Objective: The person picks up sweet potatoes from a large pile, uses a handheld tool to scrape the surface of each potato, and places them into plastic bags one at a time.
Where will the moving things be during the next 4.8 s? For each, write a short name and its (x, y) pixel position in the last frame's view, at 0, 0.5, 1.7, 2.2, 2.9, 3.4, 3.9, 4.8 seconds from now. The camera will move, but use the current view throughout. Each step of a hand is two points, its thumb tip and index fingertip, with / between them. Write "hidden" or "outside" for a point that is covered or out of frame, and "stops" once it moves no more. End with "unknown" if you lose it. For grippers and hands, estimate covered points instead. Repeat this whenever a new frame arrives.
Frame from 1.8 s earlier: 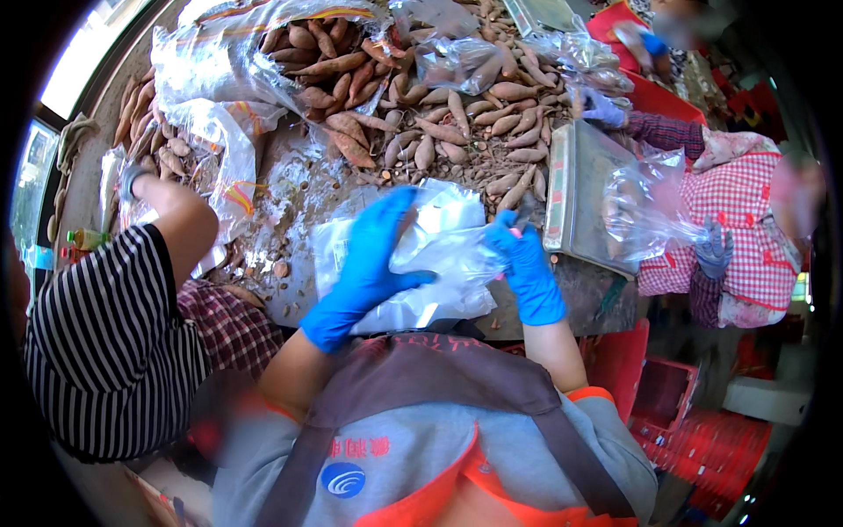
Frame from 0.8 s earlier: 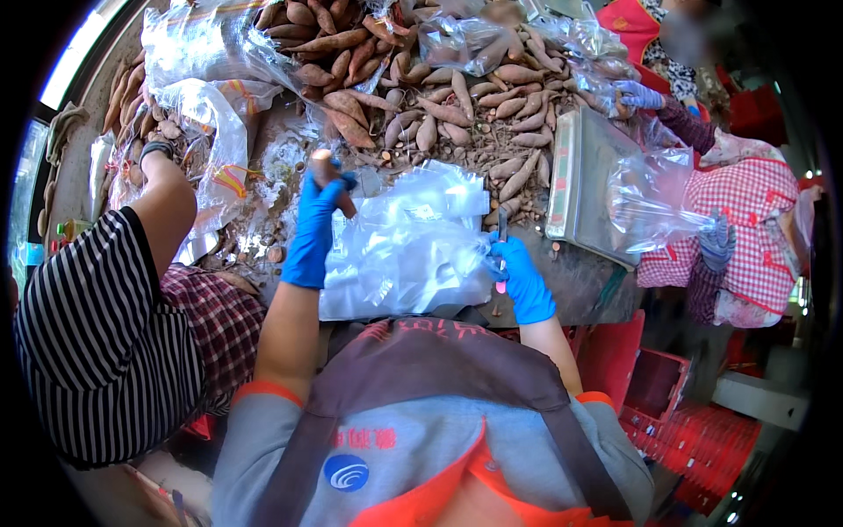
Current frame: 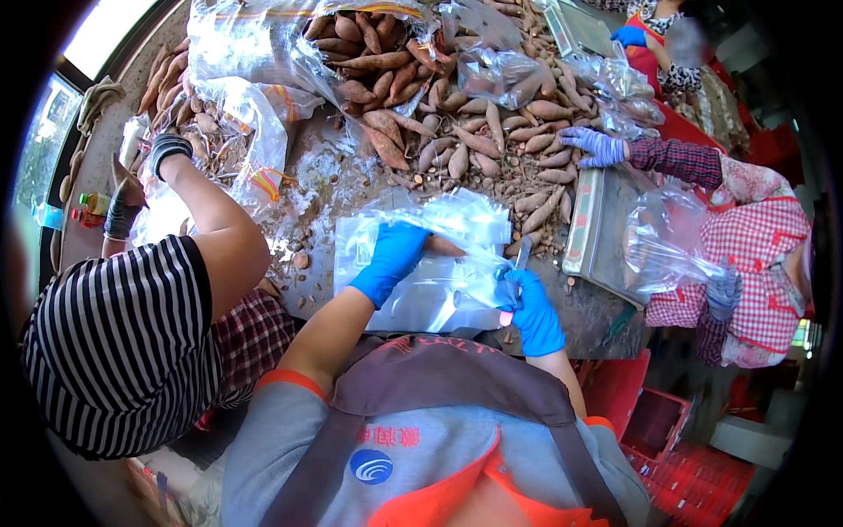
small knife with pink handle: (518, 270) (509, 287) (491, 262) (489, 256) stops
clear plastic bag: (445, 279) (435, 282) (422, 275) (420, 272) (427, 276) (426, 277) (426, 278) (414, 276)
slender brown sweet potato: (437, 245) (418, 292) stops
left hand: (421, 251)/(423, 238) (422, 286)/(429, 275) (392, 32)/(377, 3) (400, 51)/(388, 44) (455, 148)/(457, 111) (424, 70)/(395, 49) (405, 64)/(385, 61) (417, 101)/(411, 74)
right hand: (508, 272)/(500, 271) (496, 301)/(491, 305) (480, 259)/(473, 269) (482, 250)/(473, 262) (484, 250)/(478, 259) (481, 252)/(473, 261) stops

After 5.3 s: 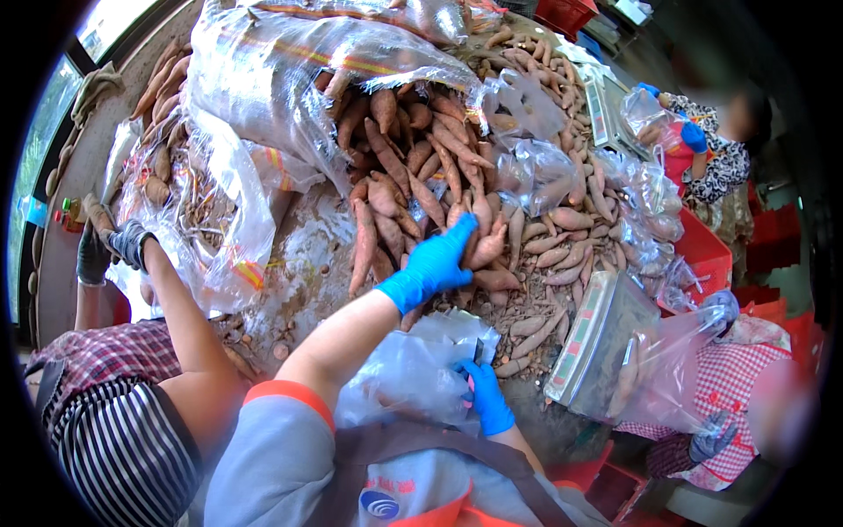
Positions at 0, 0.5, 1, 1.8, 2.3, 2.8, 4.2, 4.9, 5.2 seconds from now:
small knife with pink handle: (476, 364) (470, 363) (472, 366) (473, 364) (476, 354) (490, 361) (428, 355) (452, 375) (496, 391)
clear plastic bag: (408, 382) (404, 385) (403, 387) (404, 383) (405, 377) (415, 384) (402, 427) (402, 427) (410, 418)
tapered orange sweet potato: hidden hidden hidden hidden (393, 267) (399, 341) (402, 346) (387, 369) (394, 383)
left hand: (469, 273)/(473, 222) (381, 188)/(366, 156) (434, 229)/(426, 193) (393, 259)/(413, 242) (390, 280)/(385, 266) (397, 354)/(412, 335) (381, 338)/(400, 325) (398, 386)/(398, 357) (366, 375)/(374, 350)
right hand: (466, 361)/(458, 369) (464, 359)/(453, 369) (464, 361)/(454, 373) (468, 356)/(456, 365) (467, 350)/(457, 358) (478, 360)/(471, 358) (418, 364)/(426, 347) (443, 370)/(446, 360) (477, 396)/(470, 397)

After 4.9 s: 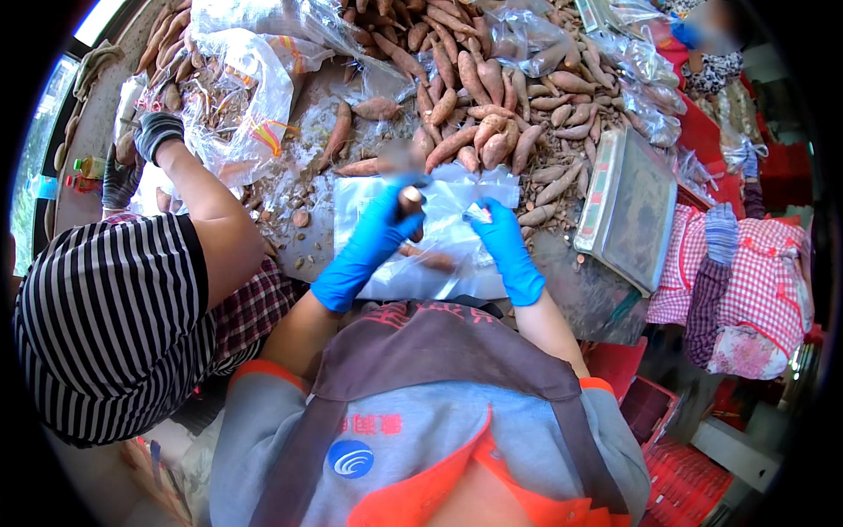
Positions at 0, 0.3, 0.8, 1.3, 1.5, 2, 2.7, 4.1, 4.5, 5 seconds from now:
small knife with pink handle: (478, 213) (526, 224) (551, 226) (472, 145) (504, 143) hidden hidden hidden (581, 277) (510, 235)
clear plastic bag: (435, 253) (440, 252) (457, 237) (469, 250) (463, 248) (453, 259) stops
tapered orange sweet potato: (410, 204) (420, 236) (438, 250) stops
short pinkish sweet potato: (495, 149) (495, 149) (495, 149) (495, 149) (507, 148) (524, 218) (541, 206) hidden hidden hidden
plump tan sweet potato: (443, 107) (443, 107) (443, 107) (443, 107) (443, 107) (444, 99) (446, 160) (425, 183) (466, 196) (436, 211)
left hand: (424, 216)/(420, 185) (390, 230)/(395, 197) (398, 214)/(401, 197) (434, 230)/(442, 222) (434, 226)/(442, 219) (454, 98)/(456, 84) (438, 140)/(481, 148) (439, 163)/(456, 172) (468, 189)/(483, 165) (440, 195)/(461, 219)
right hand: (468, 207)/(469, 199) (507, 232)/(500, 234) (538, 218)/(524, 224) (485, 150)/(474, 135) (502, 156)/(510, 138) (542, 228)/(540, 243) (546, 204)/(526, 192) (541, 379)/(535, 378) (566, 275)/(549, 274) (489, 239)/(480, 231)

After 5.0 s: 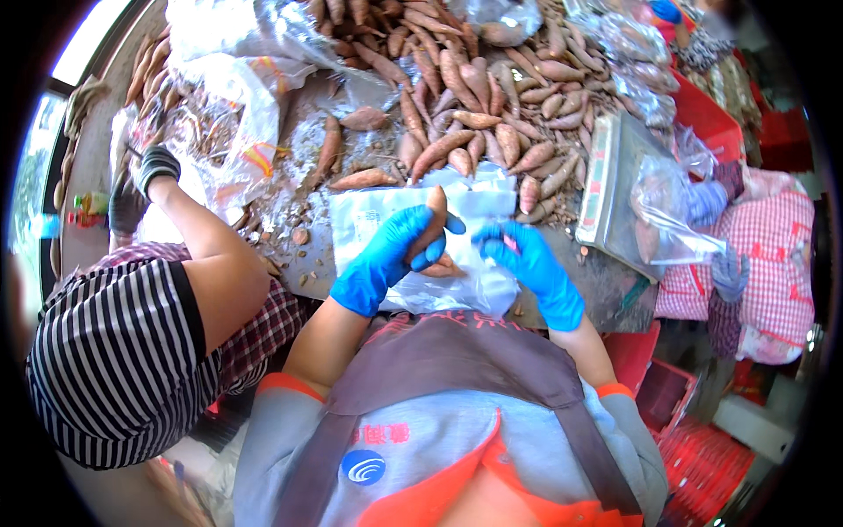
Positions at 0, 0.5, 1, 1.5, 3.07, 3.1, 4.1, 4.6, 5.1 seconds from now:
small knife with pink handle: (507, 238) (504, 232) (491, 188) (482, 166) (453, 173) (445, 173) (480, 153) (494, 145) (485, 211)
clear plastic bag: (454, 274) (438, 261) (437, 257) (435, 243) (461, 267) stops
plump tan sweet potato: (429, 221) (380, 186) (334, 151) (360, 171) (410, 210) (409, 209) (384, 230) (391, 213) (419, 167)
long reddish sweet potato: (327, 150) (327, 150) (331, 129) (374, 137) (430, 183) (430, 185) (397, 192) (400, 170) (418, 121)
long pointed sweet potato: (457, 79) (457, 79) (457, 79) (457, 79) (457, 79) (457, 79) (451, 74) (482, 105) (463, 159)
left hand: (431, 207)/(455, 227) (372, 189)/(377, 170) (338, 153)/(325, 145) (354, 140)/(373, 124) (437, 211)/(438, 178) (435, 213)/(437, 180) (391, 200)/(406, 192) (387, 174)/(409, 168) (422, 136)/(433, 114)
right hand: (485, 245)/(476, 237) (489, 252)/(483, 249) (479, 198)/(474, 210) (470, 170)/(457, 185) (463, 173)/(454, 159) (459, 174)/(449, 159) (452, 105)/(460, 78) (493, 92)/(473, 104) (479, 150)/(458, 174)

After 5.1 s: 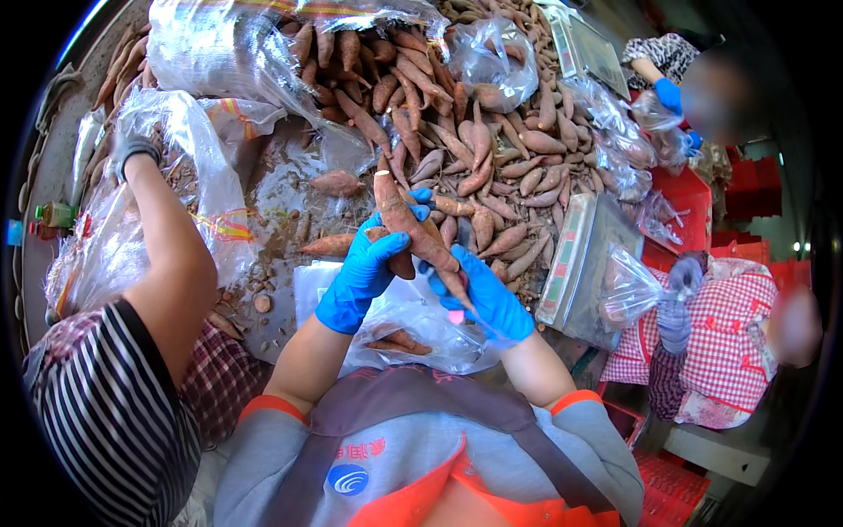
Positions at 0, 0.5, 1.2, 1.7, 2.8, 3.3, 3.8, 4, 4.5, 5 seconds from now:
small knife with pink handle: (456, 311) (449, 306) (431, 309) (446, 280) hidden hidden hidden hidden hidden hidden
clear plastic bag: (419, 339) (419, 339) (419, 339) (419, 339) (394, 304) (414, 315) (382, 311) (383, 314) (375, 310) (381, 310)
plump tan sweet potato: (393, 254) (394, 274) (391, 363) (395, 396) hidden hidden hidden hidden hidden hidden
long reddish sweet potato: (402, 221) (395, 233) (425, 351) (430, 389) (186, 471) hidden hidden hidden hidden hidden
long pointed sweet potato: (441, 261) (419, 283) (419, 339) (426, 386) (199, 473) hidden hidden hidden hidden hidden
left hand: (404, 239)/(415, 203) (390, 239)/(408, 216) (421, 383)/(440, 349) (426, 415)/(447, 391) (178, 461)/(177, 450) (289, 401)/(289, 395) (340, 305)/(335, 285) (349, 310)/(347, 291) (352, 298)/(350, 279) (352, 297)/(349, 278)
right hand: (457, 248)/(432, 268) (429, 308)/(436, 326) (436, 318)/(433, 292) (449, 288)/(455, 276) (451, 248)/(450, 256) (466, 284)/(460, 292) (430, 294)/(427, 299) (428, 292)/(429, 298) (424, 291)/(423, 294) (433, 293)/(430, 299)

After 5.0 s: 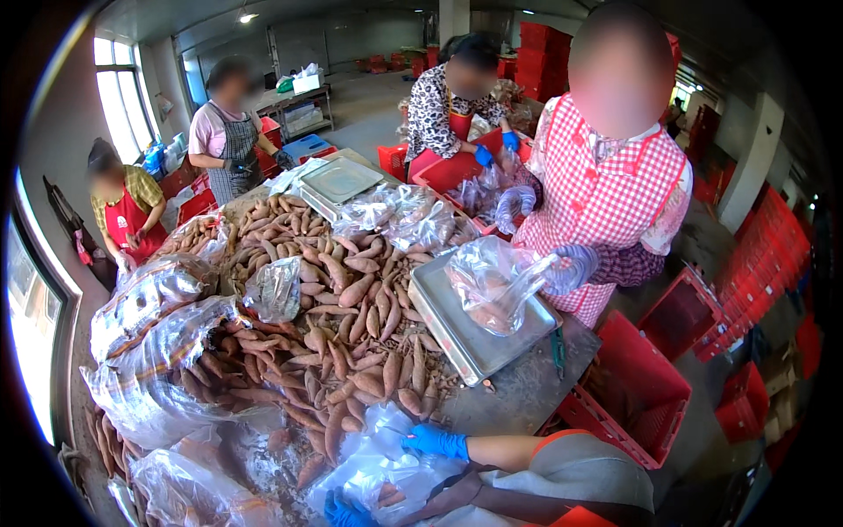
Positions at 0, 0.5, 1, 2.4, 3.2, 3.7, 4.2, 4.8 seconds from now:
small knife with pink handle: hidden hidden (408, 419) hidden (277, 341) (361, 433) (365, 429) (369, 428)
clear plastic bag: (389, 481) (389, 477) (388, 479) (383, 475) (389, 483) (376, 478) (369, 474) (366, 469)
left hand: (352, 491)/(340, 482) (355, 492)/(341, 485) (360, 504)/(345, 491) (368, 502)/(350, 491) (352, 505)/(338, 493) (256, 394)/(249, 382) (206, 363)/(193, 351) (213, 347)/(198, 333)
right hand: (400, 443)/(408, 446) (401, 445)/(413, 449) (397, 420)/(400, 431) (201, 338)/(199, 345) (263, 339)/(259, 351) (359, 440)/(351, 448) (364, 438)/(357, 449) (367, 435)/(360, 448)

